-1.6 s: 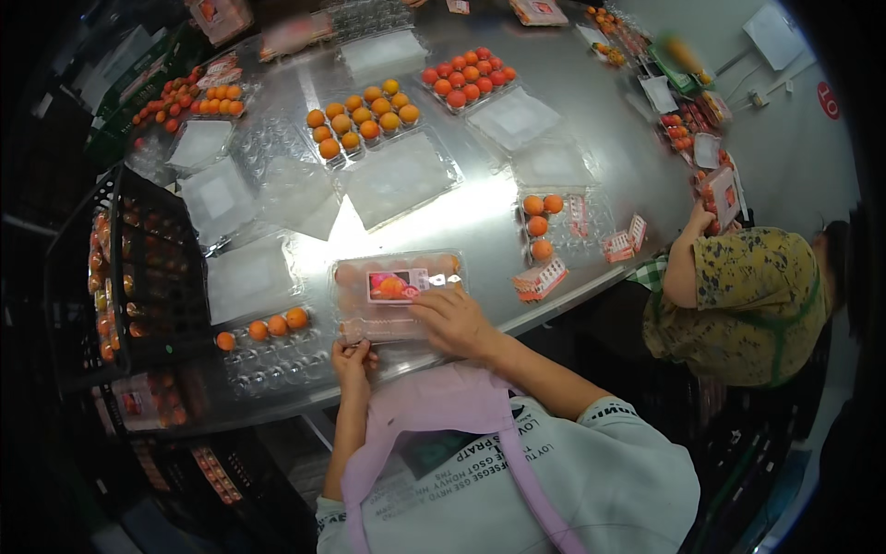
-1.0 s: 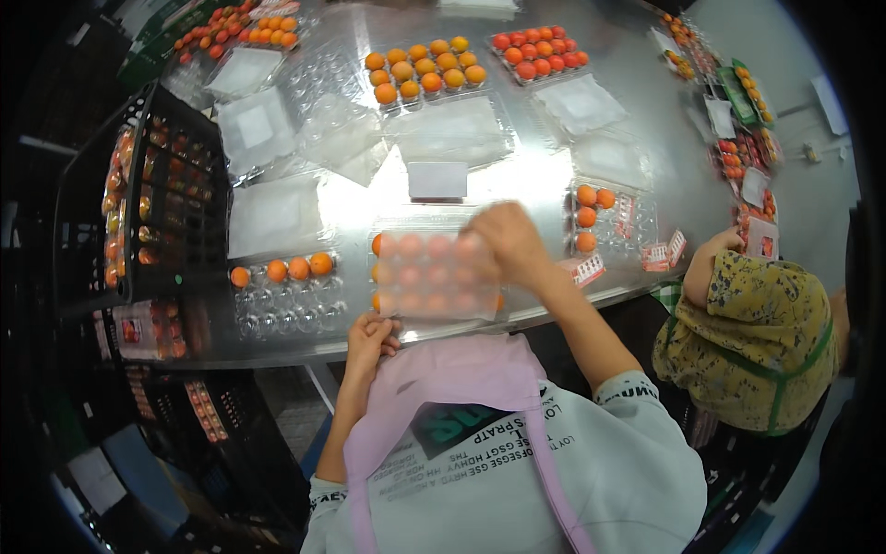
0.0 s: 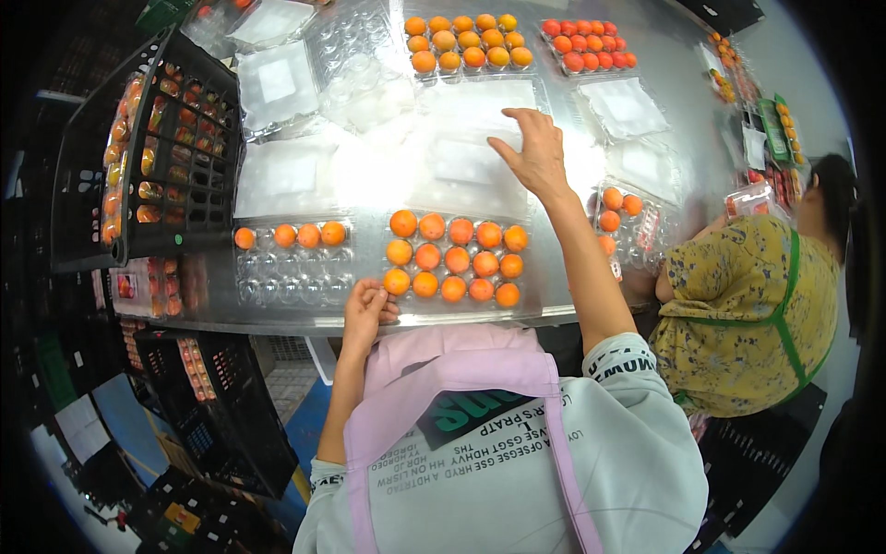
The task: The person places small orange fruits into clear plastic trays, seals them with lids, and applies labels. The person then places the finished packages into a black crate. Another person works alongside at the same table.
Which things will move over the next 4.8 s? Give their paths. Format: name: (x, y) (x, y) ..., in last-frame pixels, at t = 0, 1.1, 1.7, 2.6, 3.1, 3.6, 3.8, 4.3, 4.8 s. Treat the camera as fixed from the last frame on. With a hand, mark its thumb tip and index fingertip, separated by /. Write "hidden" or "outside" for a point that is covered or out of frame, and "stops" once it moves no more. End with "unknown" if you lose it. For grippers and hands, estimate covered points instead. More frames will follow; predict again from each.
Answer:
clear clamshell tray with a few fruits: (641, 197) (605, 195) (564, 202) (576, 207) stops
left hand: (382, 290)/(382, 285) (380, 292)/(377, 292) (378, 292)/(374, 291) (375, 289)/(372, 287) (375, 300)/(366, 295) (433, 277)/(436, 276) (469, 284)/(475, 292) (478, 304)/(472, 274) (472, 301)/(469, 266)
right hand: (499, 135)/(508, 114) (563, 247)/(568, 231) (555, 249)/(567, 233) (574, 238)/(590, 223) (475, 292)/(482, 270) (482, 304)/(488, 278) (484, 307)/(489, 279) (481, 299)/(483, 272) (479, 302)/(484, 271)

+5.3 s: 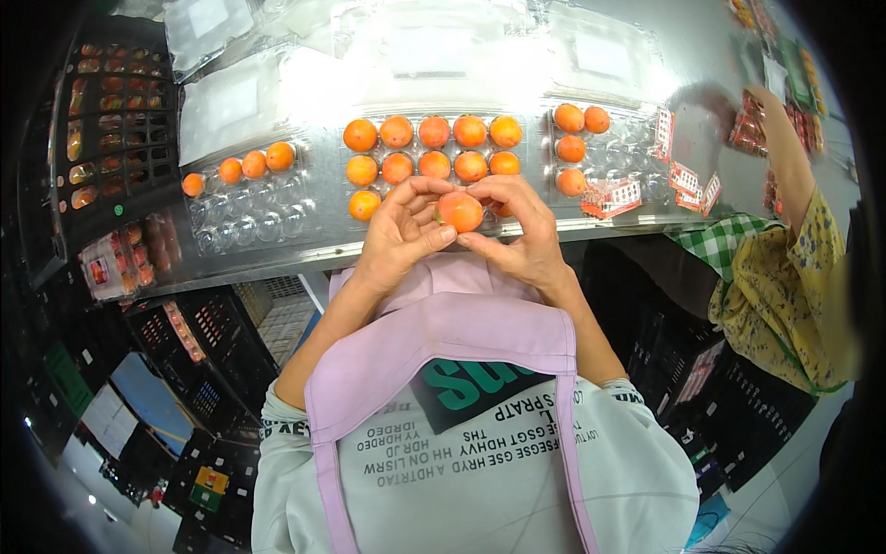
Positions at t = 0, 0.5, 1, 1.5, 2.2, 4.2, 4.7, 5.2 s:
small red-orange fruit: (460, 212) (616, 126) stops
small orange fruit: (471, 166) (471, 166) (471, 166) (471, 166) (471, 168) (445, 201) (438, 207) (397, 187)
left hand: (452, 231)/(449, 185) (439, 213)/(441, 195) (432, 209)/(434, 197) (430, 206)/(432, 194) (390, 187)/(393, 179) (450, 226)/(442, 185) (446, 223)/(440, 181) (415, 204)/(389, 169)
right hand: (466, 235)/(475, 195) (610, 136)/(628, 125) (607, 120)/(629, 127) (540, 146)/(557, 128) (478, 185)/(486, 154) (464, 195)/(449, 177) (458, 192)/(445, 181) (467, 181)/(454, 175)

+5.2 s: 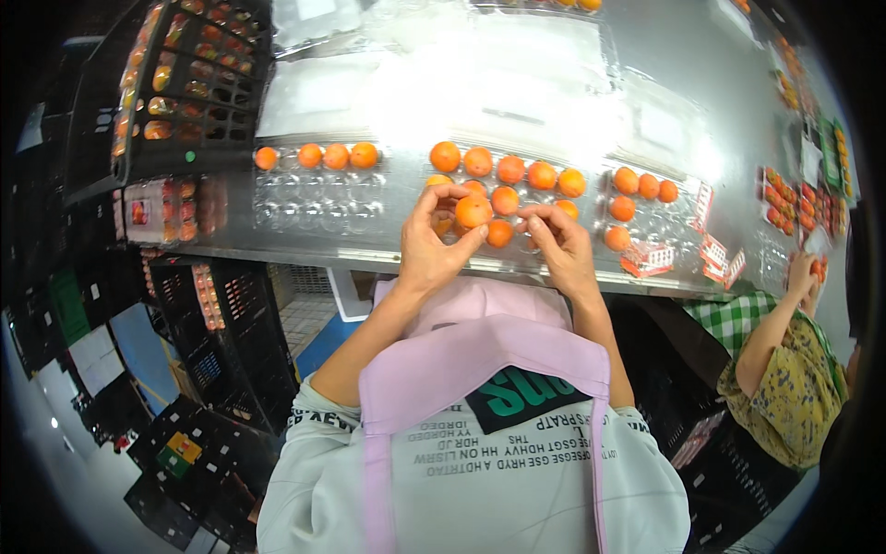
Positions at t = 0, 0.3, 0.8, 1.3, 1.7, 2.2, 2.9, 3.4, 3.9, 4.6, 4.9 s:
small orange fruit: (473, 211) (360, 186) (278, 160) (271, 158) (275, 158) (286, 158) stops
small orange fruit: (541, 176) (541, 176) (541, 176) (541, 176) (541, 176) (540, 176) (537, 204) (522, 217) (523, 221) (493, 213) (369, 180)
left hand: (483, 230)/(466, 193) (372, 194)/(349, 173) (285, 158)/(267, 154) (286, 166)/(281, 148) (285, 164)/(283, 148) (345, 161)/(344, 146) (486, 198)/(497, 201) (511, 229)/(509, 195) (515, 244)/(513, 206) (496, 232)/(488, 194) (387, 189)/(359, 164)
right hand: (531, 219)/(519, 212) (528, 222)/(518, 214) (520, 222)/(515, 214) (519, 224)/(513, 216) (518, 225)/(513, 218) (552, 196)/(559, 177) (539, 221)/(539, 191) (519, 234)/(525, 196) (525, 219)/(518, 200) (518, 218)/(517, 196) (517, 216)/(514, 200)

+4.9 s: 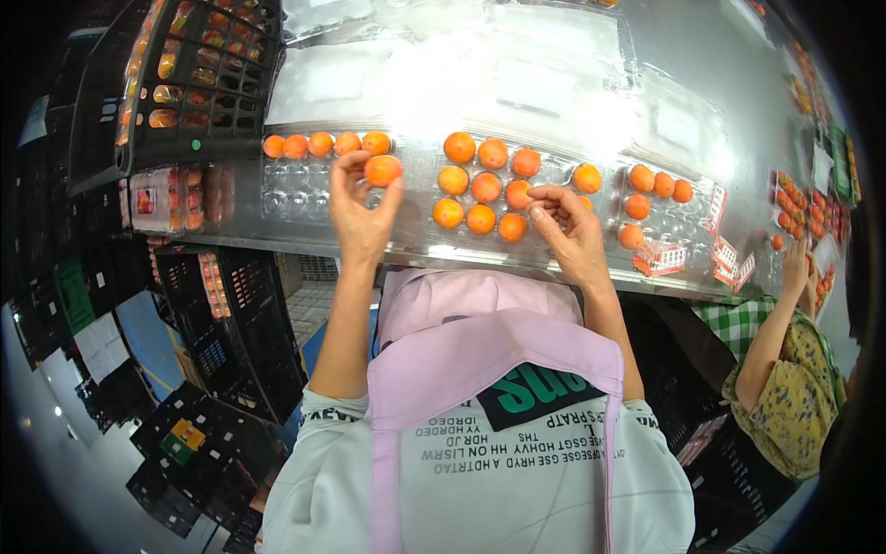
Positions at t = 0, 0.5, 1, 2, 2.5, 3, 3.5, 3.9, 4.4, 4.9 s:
small orange fruit: (382, 170) (364, 180) (373, 176) stops
small orange fruit: (460, 147) (460, 147) (460, 147) (460, 148) (456, 149) (505, 209) (501, 218) (498, 213) (507, 219) (493, 215)
left hand: (400, 180)/(372, 154) (371, 191)/(360, 167) (376, 189)/(368, 164) (461, 169)/(461, 135) (459, 162)/(450, 136) (498, 231)/(503, 184) (502, 245)/(505, 191) (500, 243)/(504, 183) (481, 213)/(519, 207) (465, 196)/(515, 206)
right hand: (532, 211)/(530, 194) (529, 213)/(525, 200) (530, 215)/(524, 203) (527, 216)/(524, 203) (530, 214)/(525, 204) (513, 220)/(510, 194) (510, 245)/(518, 201) (513, 242)/(518, 203) (535, 213)/(526, 207) (534, 212)/(527, 210)

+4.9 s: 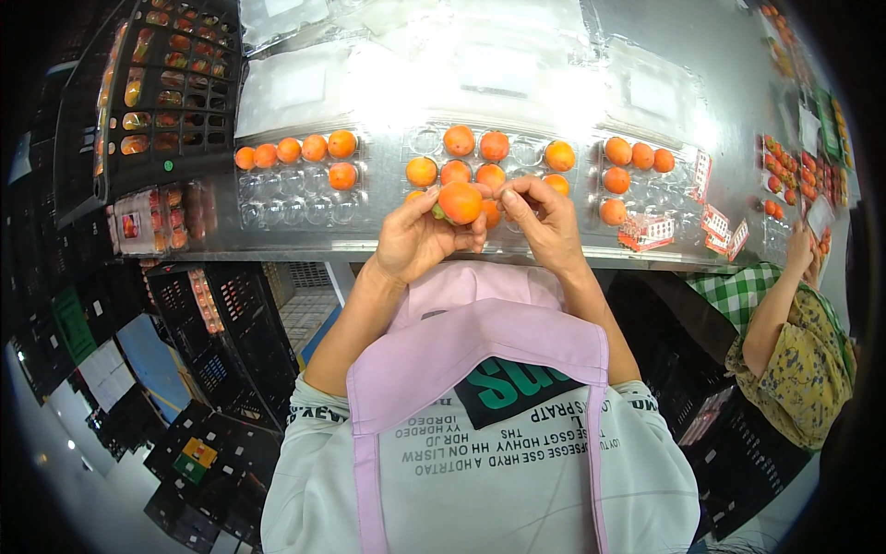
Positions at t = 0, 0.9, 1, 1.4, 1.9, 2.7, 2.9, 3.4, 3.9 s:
small orange fruit: (460, 202) (501, 198) (510, 195) (648, 174) (640, 185) stops
left hand: (431, 186)/(485, 191) (464, 213)/(466, 169) (458, 208)/(463, 171) (451, 202)/(459, 184) (453, 202)/(462, 193) (415, 182)/(403, 162) (415, 185)/(405, 166) (423, 187)/(419, 171) (453, 192)/(457, 179)
right hand: (504, 196)/(498, 194) (494, 221)/(509, 177) (504, 219)/(520, 176) (636, 181)/(658, 164) (633, 186)/(652, 190) (562, 186)/(579, 164) (491, 230)/(496, 199) (488, 231)/(489, 202) (499, 235)/(501, 202)

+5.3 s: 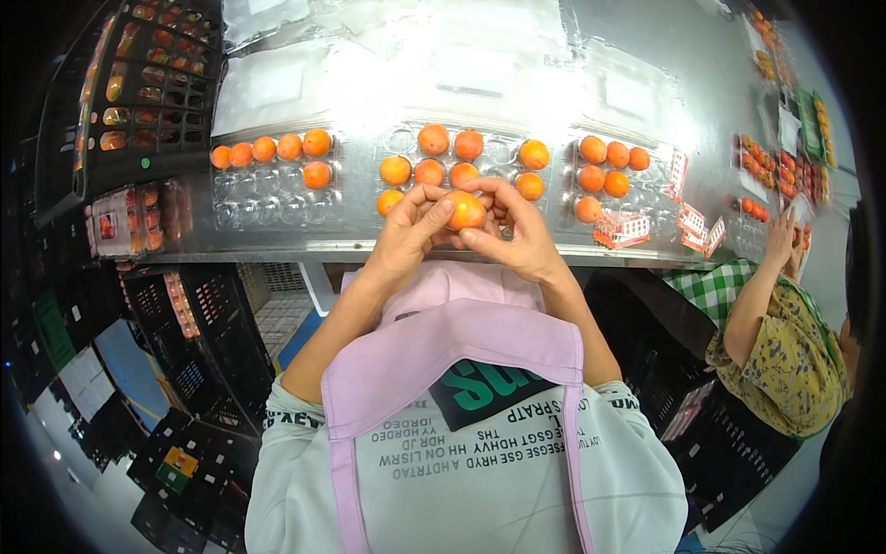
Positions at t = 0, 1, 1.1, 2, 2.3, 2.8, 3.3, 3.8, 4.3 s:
small orange fruit: (462, 212) (469, 219) (464, 215) (428, 201) (372, 188) (281, 183) (291, 178) stops
left hand: (442, 199)/(457, 199) (466, 237)/(457, 194) (466, 239)/(455, 189) (409, 206)/(432, 174) (361, 196)/(360, 162) (289, 187)/(270, 173) (297, 181)/(275, 172) (286, 171)/(269, 160) (377, 189)/(374, 182)
right hand: (467, 226)/(463, 192) (501, 184)/(471, 185) (498, 186)/(471, 185) (495, 186)/(470, 197) (490, 187)/(466, 195) (474, 191)/(459, 194) (473, 199)/(464, 195) (471, 204)/(467, 195) (460, 218)/(463, 201)

